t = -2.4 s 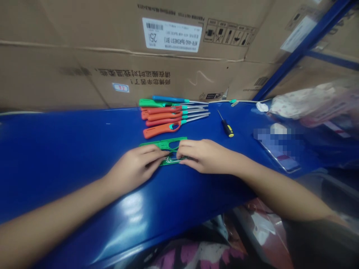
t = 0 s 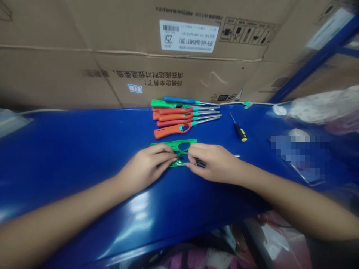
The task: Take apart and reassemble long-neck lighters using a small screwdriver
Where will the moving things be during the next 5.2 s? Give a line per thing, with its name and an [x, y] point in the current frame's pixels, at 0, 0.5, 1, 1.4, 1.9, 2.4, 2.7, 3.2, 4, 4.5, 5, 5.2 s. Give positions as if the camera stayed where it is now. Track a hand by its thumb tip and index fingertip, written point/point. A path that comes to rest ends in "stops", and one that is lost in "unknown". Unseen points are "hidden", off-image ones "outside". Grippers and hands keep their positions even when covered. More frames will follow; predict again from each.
open green lighter body with metal neck: [183, 161] [183, 161] [183, 160] [185, 160] [186, 158] [187, 158] [186, 158] [185, 158] [185, 158] [190, 158] stops
left hand: [174, 160]/[180, 161] [176, 169]/[177, 160] [178, 168]/[181, 154] [178, 168]/[183, 159] [176, 166]/[184, 159] [175, 167]/[186, 164] [174, 167]/[186, 163] [175, 169]/[183, 164] [174, 168]/[187, 163] [173, 166]/[188, 163] stops
right hand: [190, 163]/[197, 166] [191, 161]/[198, 164] [192, 157]/[194, 160] [189, 156]/[192, 160] [196, 158]/[196, 162] [199, 160]/[197, 166] [196, 160]/[193, 162] [191, 156]/[187, 160] [193, 167]/[190, 167] [210, 127]/[208, 132] [241, 109]/[246, 102] [242, 105]/[247, 101]

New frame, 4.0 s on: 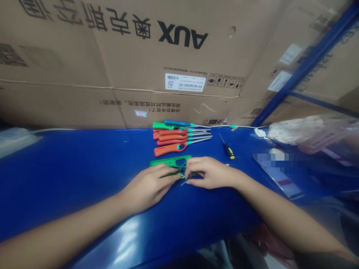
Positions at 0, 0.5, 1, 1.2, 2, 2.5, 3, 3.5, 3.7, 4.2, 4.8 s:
small teal trigger piece: [233, 126] [233, 126] [233, 126] [233, 127] [222, 125] [213, 123] [200, 144] [198, 145] [201, 146] [195, 154] [191, 156]
right hand: [189, 182]/[187, 182] [202, 147]/[201, 151] [229, 131]/[233, 126] [230, 128]/[234, 125] unknown

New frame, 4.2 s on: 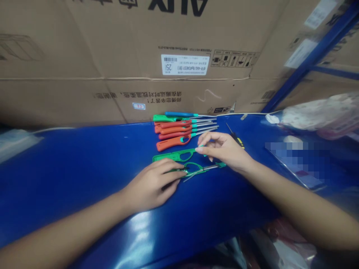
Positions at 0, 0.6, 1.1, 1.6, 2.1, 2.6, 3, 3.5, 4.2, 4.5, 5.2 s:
open green lighter body with metal neck: [192, 170] [193, 170] [184, 173] [187, 173] [188, 172] [187, 173] [187, 174] [187, 175] [189, 173] stops
small teal trigger piece: [200, 147] [196, 149] [181, 167] [186, 163] [189, 167] [190, 167] [187, 169] stops
left hand: [177, 181]/[189, 176] [177, 181]/[191, 172] [178, 175]/[178, 170] [179, 177]/[181, 170] [179, 179]/[183, 170] [180, 179]/[184, 170] [180, 179]/[185, 171] [180, 180]/[184, 172] [181, 181]/[189, 172] [180, 181]/[189, 172] [179, 182]/[187, 178]
right hand: [196, 151]/[203, 147] [197, 145]/[195, 143] [186, 169]/[184, 164] [195, 164]/[194, 167] [196, 168]/[196, 171] [198, 168]/[201, 171] [195, 171]/[197, 173] [197, 171]/[197, 176] [199, 176]/[198, 177] [202, 176]/[201, 175] [198, 176]/[200, 176]

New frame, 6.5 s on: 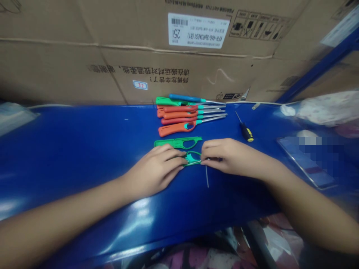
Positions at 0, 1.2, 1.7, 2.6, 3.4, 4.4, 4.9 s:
small clear gas canister: [256, 106] hidden [252, 107] [182, 145] [177, 149] [172, 156] [170, 151]
left hand: [182, 168]/[189, 164] [181, 169]/[188, 168] [180, 171]/[191, 169] [185, 150]/[185, 148] [181, 158]/[179, 150] [180, 159]/[184, 152] [180, 153]/[182, 148]
right hand: [203, 163]/[206, 167] [246, 101]/[248, 99] [242, 114]/[246, 111] [180, 177]/[173, 171] [193, 161]/[193, 162] [183, 151]/[191, 152] [185, 151]/[190, 153]

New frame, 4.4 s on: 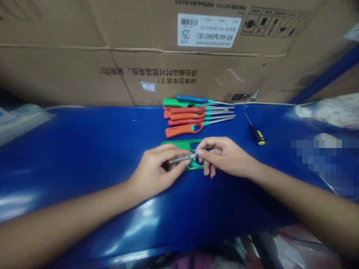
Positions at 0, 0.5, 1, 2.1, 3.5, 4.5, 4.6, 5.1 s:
small clear gas canister: [180, 158] [178, 153] [178, 153] [178, 155] [179, 157] [178, 158] [177, 158] [171, 160]
left hand: [188, 161]/[192, 155] [187, 156]/[189, 150] [187, 156]/[189, 150] [188, 158]/[191, 151] [188, 160]/[192, 153] [189, 159]/[193, 154] [189, 159]/[193, 154] [180, 166]/[186, 160]
right hand: [191, 153]/[199, 155] [194, 153]/[198, 156] [193, 154]/[199, 156] [194, 153]/[199, 156] [192, 157]/[197, 158] [190, 155]/[198, 158] [191, 154]/[197, 157] [201, 154]/[195, 153]

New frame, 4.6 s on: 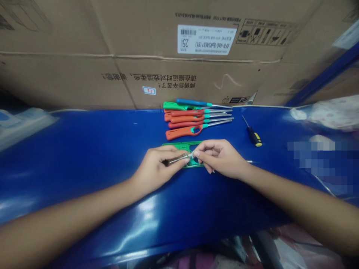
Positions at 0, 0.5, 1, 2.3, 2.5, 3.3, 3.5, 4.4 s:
small clear gas canister: [178, 159] [172, 162] [170, 163] [170, 162] [176, 160] stops
left hand: [189, 161]/[193, 156] [180, 167]/[186, 161] [171, 165]/[175, 164] [170, 169]/[179, 157] [172, 173]/[185, 164] [170, 172]/[186, 166] stops
right hand: [191, 155]/[197, 158] [200, 155]/[194, 154] [197, 175]/[182, 164] [197, 165]/[195, 162] [196, 164]/[194, 162] [194, 164]/[195, 165] [194, 168]/[193, 167] [198, 163]/[195, 166]

